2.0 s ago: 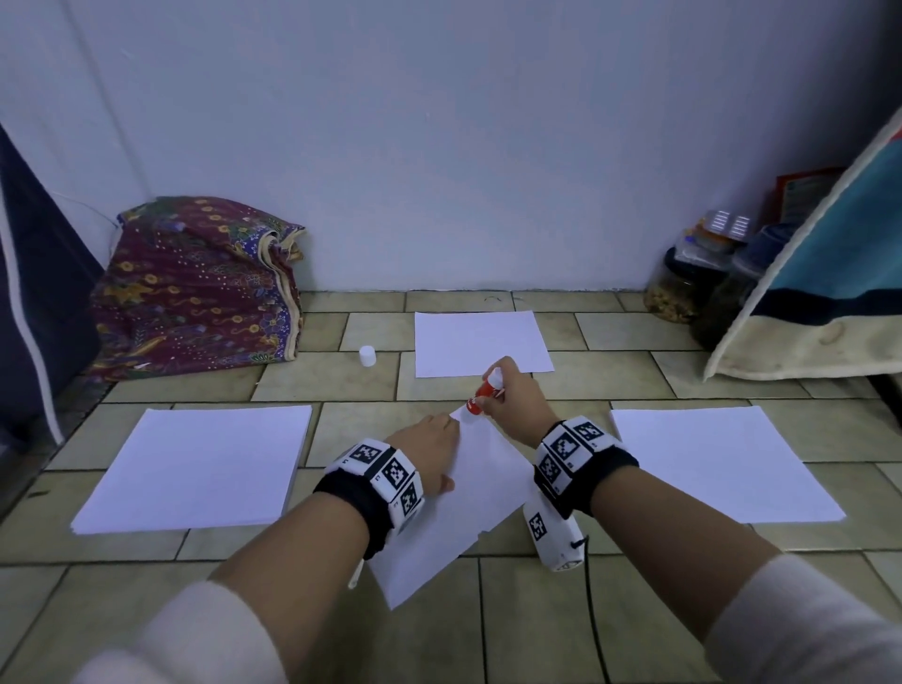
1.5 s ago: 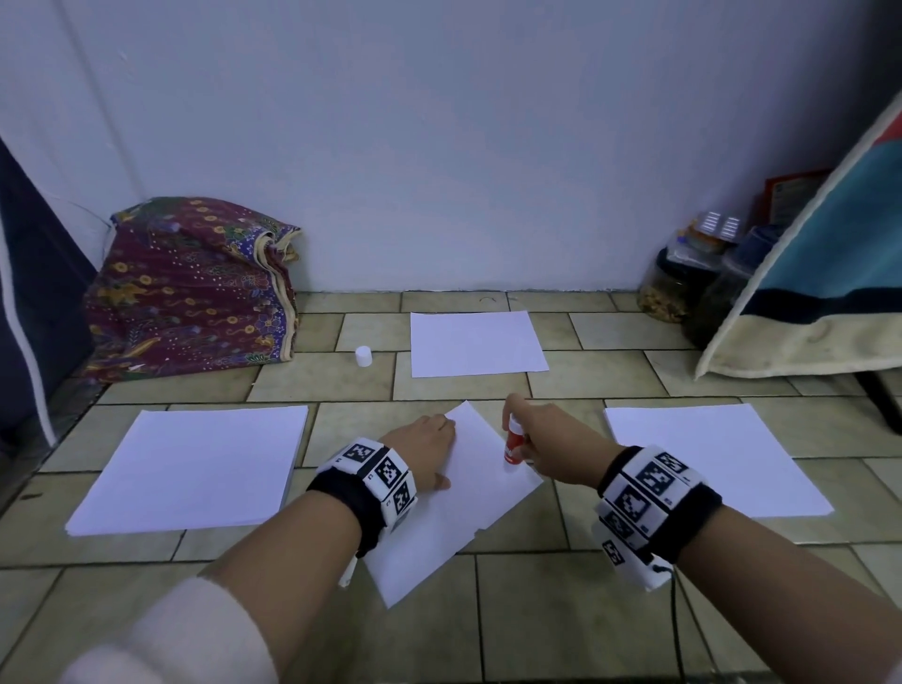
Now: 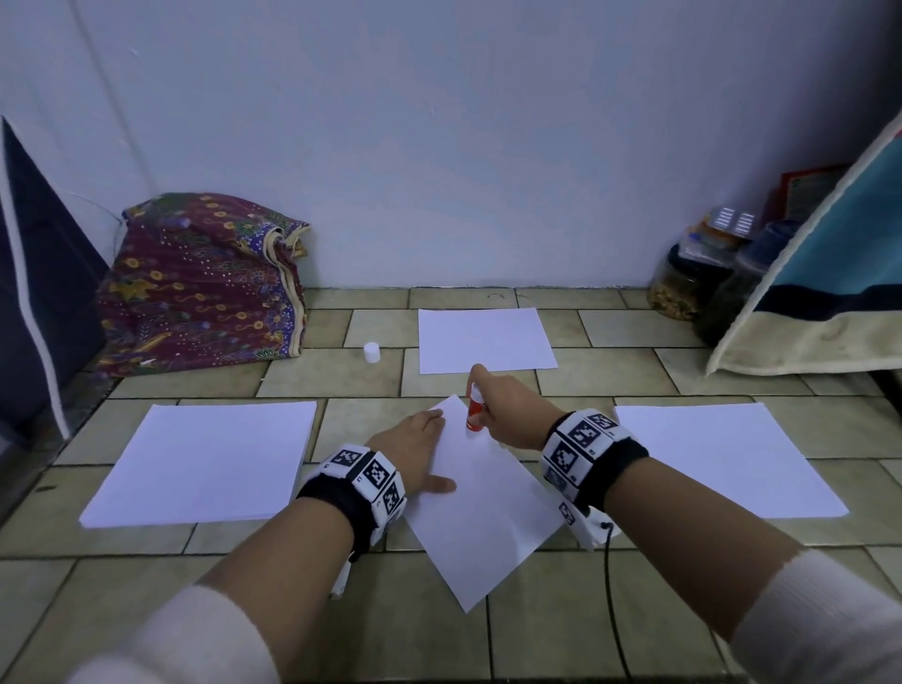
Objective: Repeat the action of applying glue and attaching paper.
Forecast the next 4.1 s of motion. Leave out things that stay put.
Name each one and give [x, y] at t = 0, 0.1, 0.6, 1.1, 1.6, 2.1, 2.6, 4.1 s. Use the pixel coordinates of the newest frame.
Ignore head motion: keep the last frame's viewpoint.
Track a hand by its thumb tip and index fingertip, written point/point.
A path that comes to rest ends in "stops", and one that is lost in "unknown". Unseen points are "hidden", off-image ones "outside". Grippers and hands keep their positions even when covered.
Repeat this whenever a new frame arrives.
red and white glue stick: [476, 409] [489, 421] [552, 479] [591, 393] [449, 375] [390, 365] stops
white paper sheet: [476, 501] [479, 502] [474, 500] [481, 477] [469, 465] stops
white paper sheet: [727, 457] [727, 457] [727, 457] [727, 457] [727, 457] [727, 457] [727, 457] [588, 392]
left hand: [456, 481]/[442, 411] [456, 481]/[442, 412] [449, 455]/[443, 412] [427, 478]/[423, 427] [431, 503]/[411, 426] [420, 494]/[404, 419] [420, 508]/[401, 420] [434, 516]/[401, 417]
right hand: [481, 414]/[474, 396] [498, 426]/[486, 409] [548, 486]/[546, 465] [583, 384]/[603, 391] [443, 384]/[453, 363] [389, 366]/[397, 351] [456, 394]/[469, 357] [586, 429]/[601, 387]

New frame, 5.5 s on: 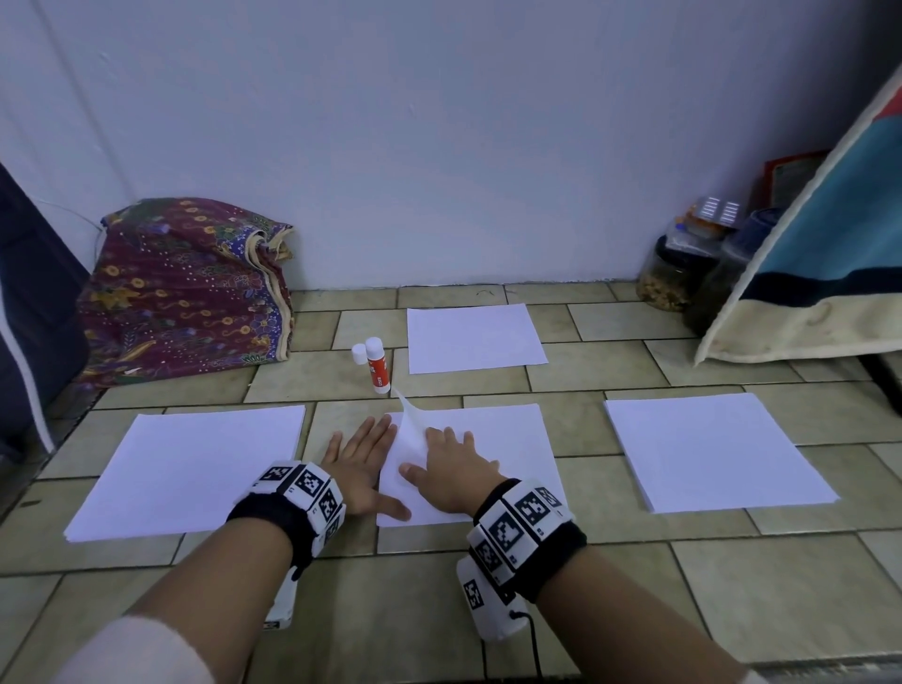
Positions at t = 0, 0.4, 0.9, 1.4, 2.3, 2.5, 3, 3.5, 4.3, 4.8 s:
white paper sheet: [472, 461] [473, 463] [472, 462] [472, 463] [470, 464] [469, 464] [468, 464] [470, 463] [470, 463] [473, 524]
left hand: [411, 512]/[393, 421] [410, 514]/[392, 421] [411, 513]/[392, 422] [421, 517]/[383, 415] [389, 541]/[372, 416] [392, 486]/[374, 419] [410, 476]/[373, 413] [410, 512]/[390, 420] [426, 513]/[391, 419] [447, 469]/[451, 451]
right hand: [403, 461]/[432, 429] [404, 462]/[433, 428] [402, 463]/[437, 423] [404, 475]/[417, 438] [400, 480]/[420, 448] [411, 489]/[418, 447] [428, 491]/[425, 450] [430, 478]/[426, 430] [513, 459]/[526, 415] [461, 460]/[467, 434]

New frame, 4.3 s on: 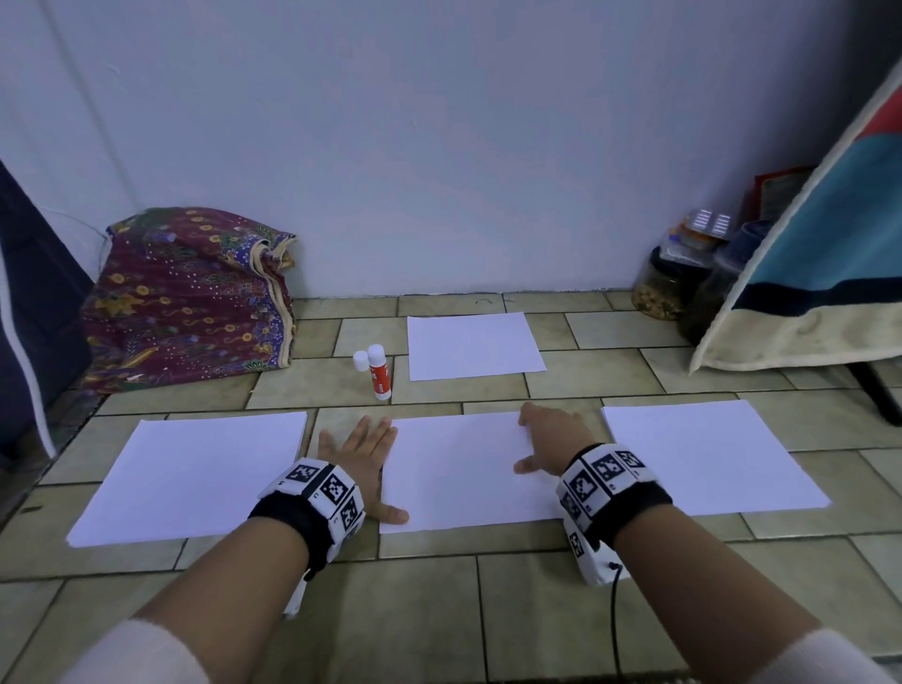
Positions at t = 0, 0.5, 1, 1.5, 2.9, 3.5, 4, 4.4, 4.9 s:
white paper sheet: [471, 468] [474, 527] [495, 502] [495, 502] [488, 482] [474, 513] [479, 501] [478, 502] [473, 469]
left hand: [428, 517]/[392, 425] [448, 475]/[451, 456] [440, 490]/[414, 426] [439, 492]/[413, 427] [436, 514]/[405, 432] [454, 500]/[422, 458] [443, 503]/[403, 426] [433, 496]/[398, 438] [404, 507]/[406, 429]
right hand: [512, 465]/[525, 421] [462, 465]/[467, 440] [445, 479]/[434, 428] [483, 450]/[487, 414] [533, 468]/[541, 429] [453, 474]/[452, 444] [471, 448]/[464, 417] [467, 467]/[478, 415] [442, 476]/[405, 441]

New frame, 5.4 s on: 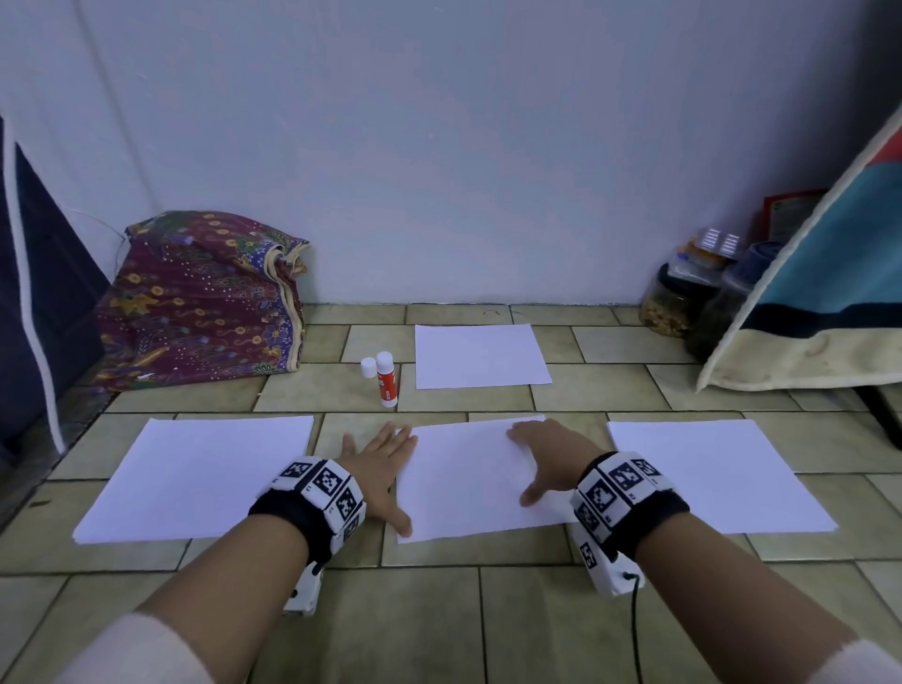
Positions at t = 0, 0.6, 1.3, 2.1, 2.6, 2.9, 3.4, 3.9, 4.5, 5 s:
white paper sheet: [481, 477] [480, 483] [482, 478] [515, 340] [486, 340] [481, 348] [477, 352] stops
left hand: [411, 530]/[411, 431] [398, 542]/[415, 426] [405, 557]/[407, 424] [429, 508]/[410, 425] [427, 511]/[405, 420] [423, 494]/[406, 420] [419, 515]/[405, 422] [417, 517]/[404, 423] [419, 501]/[404, 420] [417, 513]/[398, 421]
right hand: [519, 498]/[510, 426] [529, 524]/[528, 424] [533, 483]/[535, 440] [574, 357]/[560, 328] [531, 345]/[520, 325] [528, 347]/[514, 331] [516, 367]/[513, 343] [514, 372]/[507, 351] [497, 377]/[529, 354] [534, 537]/[567, 428]

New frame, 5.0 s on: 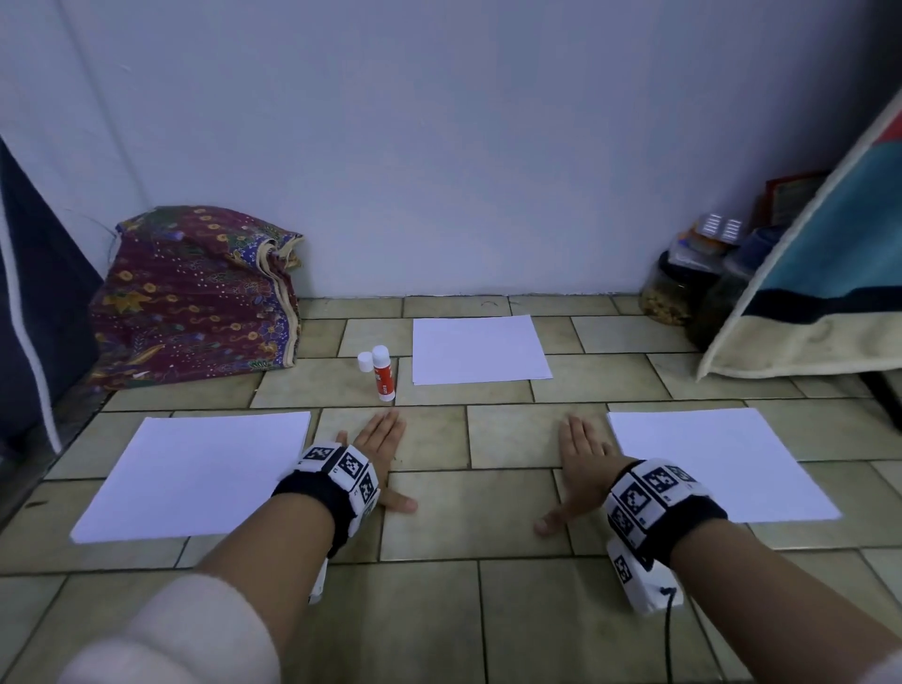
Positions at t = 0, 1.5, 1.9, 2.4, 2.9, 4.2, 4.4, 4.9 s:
red and white glue stick: [383, 374] [383, 374] [383, 374] [383, 374] [385, 373] [479, 391] [477, 395] [504, 444]
white paper sheet: [199, 474] [332, 396] [403, 470] [420, 477] [418, 481] [430, 483] stops
left hand: [416, 508]/[396, 416] [311, 433]/[311, 427] [480, 498]/[444, 491] [409, 502]/[438, 451] [409, 507]/[430, 446] [443, 511]/[457, 420] stops
right hand: [534, 530]/[567, 420] [532, 530]/[564, 418] [536, 532]/[565, 418] [497, 396]/[508, 399] [383, 374]/[388, 358] [473, 407]/[477, 387] [468, 410]/[471, 388] [496, 458]/[494, 441]

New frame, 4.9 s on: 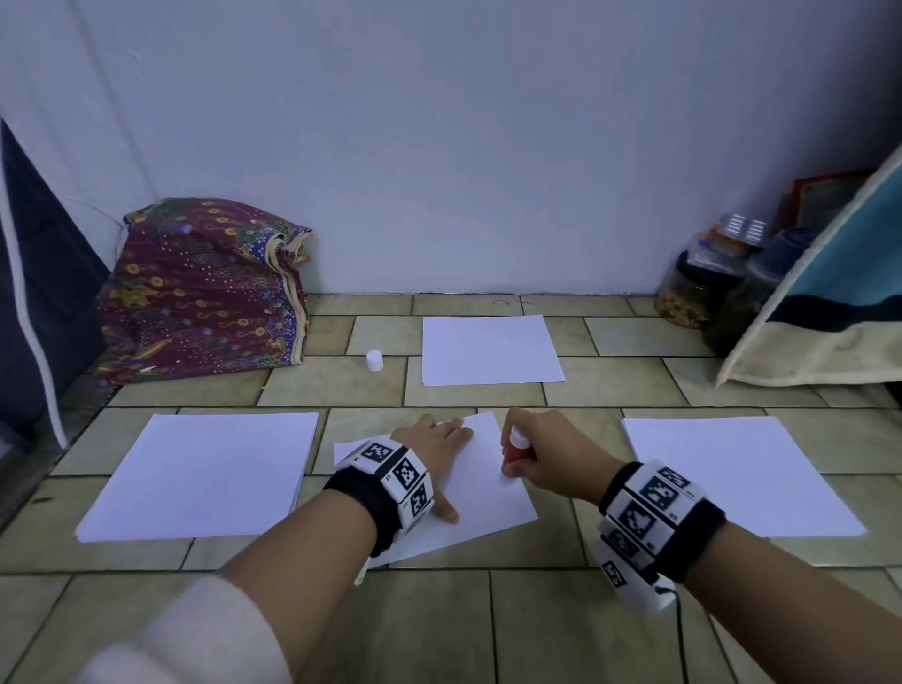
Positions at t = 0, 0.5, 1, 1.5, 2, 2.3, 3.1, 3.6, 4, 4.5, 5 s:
red and white glue stick: [517, 450] [559, 460] [541, 407] [473, 392] [515, 460] [545, 499] [555, 418] [496, 396] [515, 425] [569, 466] [527, 409]
white paper sheet: [438, 487] [437, 496] [475, 508] [471, 507] [468, 505] [466, 505] [450, 488] [448, 486] [452, 483] [456, 498] [469, 509]
left hand: [452, 517]/[468, 428] [454, 489]/[464, 427] [472, 498]/[454, 428] [463, 494]/[439, 420] [462, 495]/[437, 418] [461, 494]/[433, 419] [463, 477]/[465, 435] [475, 513]/[473, 439] [476, 513]/[474, 440] [460, 492]/[481, 434] [469, 488]/[469, 430]
right hand: [508, 464]/[507, 446] [549, 458]/[556, 458] [537, 393]/[543, 398] [467, 396]/[471, 386] [514, 470]/[509, 459] [538, 513]/[535, 500] [553, 400]/[552, 411] [489, 400]/[495, 391] [511, 434]/[512, 421] [560, 457]/[563, 459] [520, 406]/[532, 403]

